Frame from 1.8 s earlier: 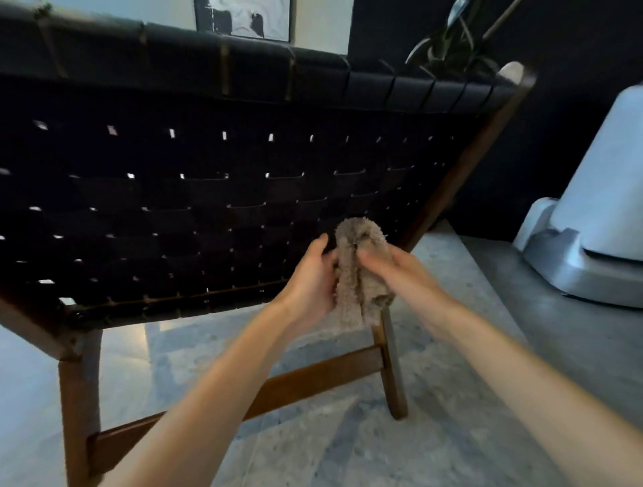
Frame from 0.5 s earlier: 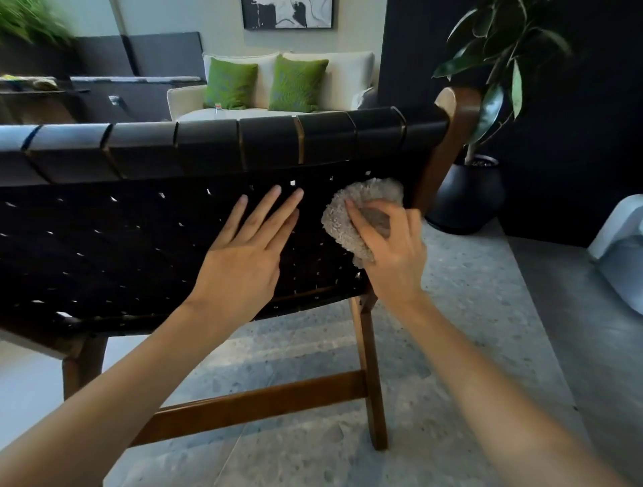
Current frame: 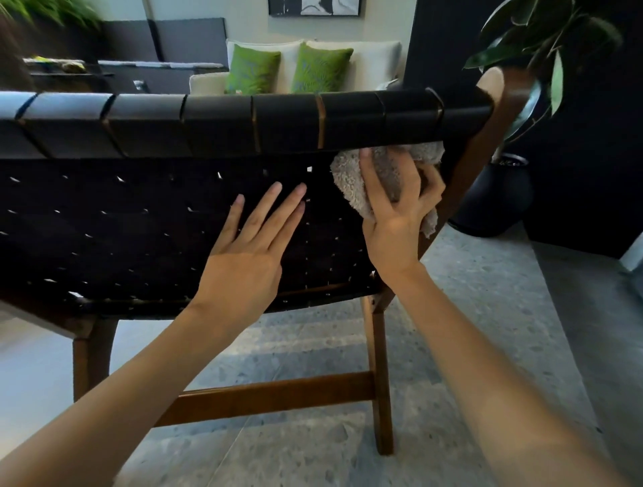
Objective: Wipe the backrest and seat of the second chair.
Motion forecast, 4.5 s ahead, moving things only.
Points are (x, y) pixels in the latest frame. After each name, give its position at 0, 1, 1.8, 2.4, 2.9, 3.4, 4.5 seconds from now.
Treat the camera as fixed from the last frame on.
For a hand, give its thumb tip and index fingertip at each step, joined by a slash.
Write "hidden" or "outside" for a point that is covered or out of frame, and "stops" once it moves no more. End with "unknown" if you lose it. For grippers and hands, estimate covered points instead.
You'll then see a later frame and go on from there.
gray fluffy cleaning cloth: (386, 183) (345, 284) (323, 188) (310, 287) (226, 200) (244, 242) (136, 191)
left hand: (274, 250)/(297, 198) (245, 264)/(288, 211) (227, 261)/(253, 201) (208, 267)/(229, 209) (151, 279)/(163, 207) (113, 278)/(131, 216) (72, 285)/(56, 220)
right hand: (383, 180)/(370, 151) (348, 290)/(329, 284) (305, 195)/(302, 169) (325, 316)/(297, 289) (241, 193)/(210, 157) (245, 249)/(220, 228) (135, 187)/(99, 155)

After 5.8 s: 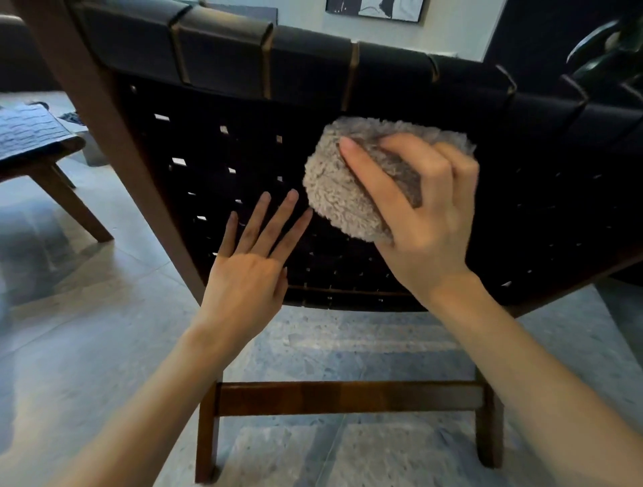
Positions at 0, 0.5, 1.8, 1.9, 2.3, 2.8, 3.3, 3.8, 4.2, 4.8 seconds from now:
gray fluffy cleaning cloth: (380, 173) (341, 197) (265, 161) (263, 183) (266, 283) (218, 153) (196, 153) (260, 281) (249, 264) (256, 282)
left hand: (280, 271)/(300, 208) (270, 272)/(286, 210) (171, 230)/(140, 156) (169, 229)/(137, 157) (167, 244)/(136, 173) (163, 246)/(128, 169) (160, 254)/(139, 178) (176, 280)/(166, 212) (178, 277)/(168, 210) (196, 292)/(195, 232)
right hand: (358, 173)/(364, 135) (334, 199)/(323, 171) (270, 161)/(239, 120) (273, 188)/(237, 151) (270, 307)/(249, 276) (222, 153)/(238, 97) (174, 164)/(189, 147) (258, 316)/(242, 292) (238, 286)/(227, 260) (250, 323)/(237, 292)

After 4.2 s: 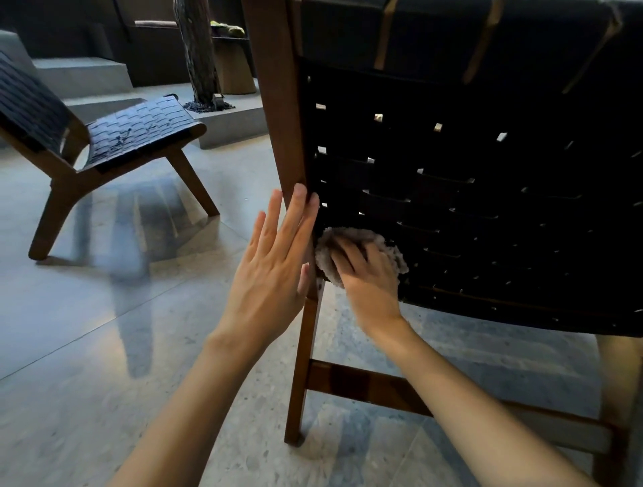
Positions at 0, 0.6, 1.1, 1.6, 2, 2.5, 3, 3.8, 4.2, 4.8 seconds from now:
gray fluffy cleaning cloth: (357, 253) (356, 270) (415, 288) (552, 317) outside outside (611, 337) (586, 340) (630, 382) hidden
left hand: (302, 260)/(306, 197) (314, 276)/(322, 219) (365, 294)/(368, 233) (468, 339)/(476, 295) (480, 342)/(493, 300) (479, 339)/(492, 298) (455, 342)/(474, 294) (499, 366)/(496, 314) (520, 431)/(499, 366) unknown
right hand: (343, 273)/(337, 247) (347, 309)/(337, 278) (408, 319)/(395, 292) (549, 334)/(521, 317) outside/(633, 334) outside (593, 361)/(573, 309) (570, 364)/(534, 312) outside/(558, 356) unknown

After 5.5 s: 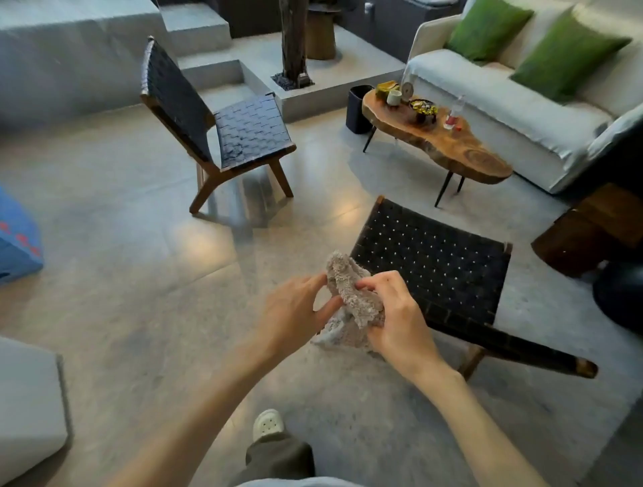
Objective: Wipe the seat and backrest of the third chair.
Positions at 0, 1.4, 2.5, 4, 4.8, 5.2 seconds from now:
gray fluffy cleaning cloth: (352, 298) (175, 118) (238, 126) (238, 155) (230, 159) (226, 157)
left hand: (343, 293)/(337, 277) (155, 127)/(159, 126) (213, 129)/(219, 130) (227, 154)/(222, 153) (227, 178)/(225, 167) (227, 172)/(227, 165)
right hand: (351, 319)/(353, 284) (195, 110)/(184, 102) (257, 116)/(251, 119) (240, 137)/(242, 137) (230, 157)/(228, 156) (225, 160)/(222, 155)

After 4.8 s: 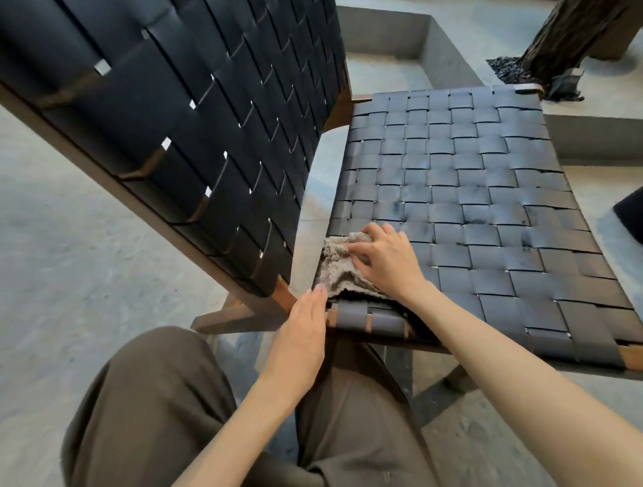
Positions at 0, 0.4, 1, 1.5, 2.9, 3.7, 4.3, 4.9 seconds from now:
gray fluffy cleaning cloth: (350, 265) (341, 257) (327, 263) (319, 281) (411, 277) (431, 281) (529, 295) (528, 308)
left hand: (314, 339)/(322, 298) (321, 329)/(333, 301) (318, 343)/(332, 311) (320, 337)/(331, 308) (317, 340)/(327, 311) (371, 317)/(335, 334) (371, 340)/(359, 300) (395, 343)/(377, 301)
right hand: (354, 260)/(349, 252) (333, 270)/(331, 241) (328, 269)/(315, 260) (324, 278)/(315, 277) (401, 277)/(390, 270) (429, 283)/(422, 279) (510, 310)/(512, 288) (517, 314)/(500, 301)

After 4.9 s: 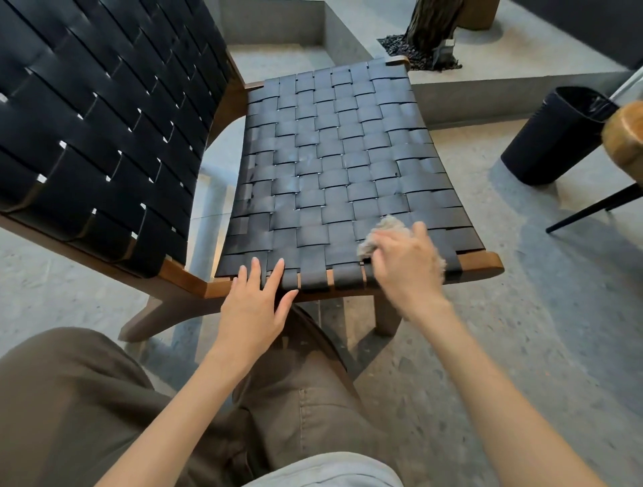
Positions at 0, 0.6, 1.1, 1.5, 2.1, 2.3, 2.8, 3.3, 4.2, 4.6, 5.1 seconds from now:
gray fluffy cleaning cloth: (392, 241) (421, 231) (295, 218) (230, 258) (271, 238) (290, 223) (303, 204) (362, 199) (361, 193) (328, 195) (414, 179)
left hand: (292, 295)/(276, 265) (293, 289)/(281, 253) (243, 329)/(240, 285) (233, 325)/(231, 290) (228, 306)/(232, 280) (244, 273)/(249, 261) (260, 229)/(258, 213) (259, 233)/(259, 219) (258, 235)/(257, 218) (271, 234)/(278, 212) (271, 233)/(278, 210)
right hand: (382, 247)/(375, 241) (408, 234)/(404, 226) (294, 218)/(294, 221) (221, 263)/(221, 268) (271, 239)/(268, 243) (289, 226)/(281, 223) (300, 210)/(294, 203) (351, 200)/(350, 188) (359, 202)/(347, 190) (315, 206)/(308, 198) (400, 180)/(422, 163)

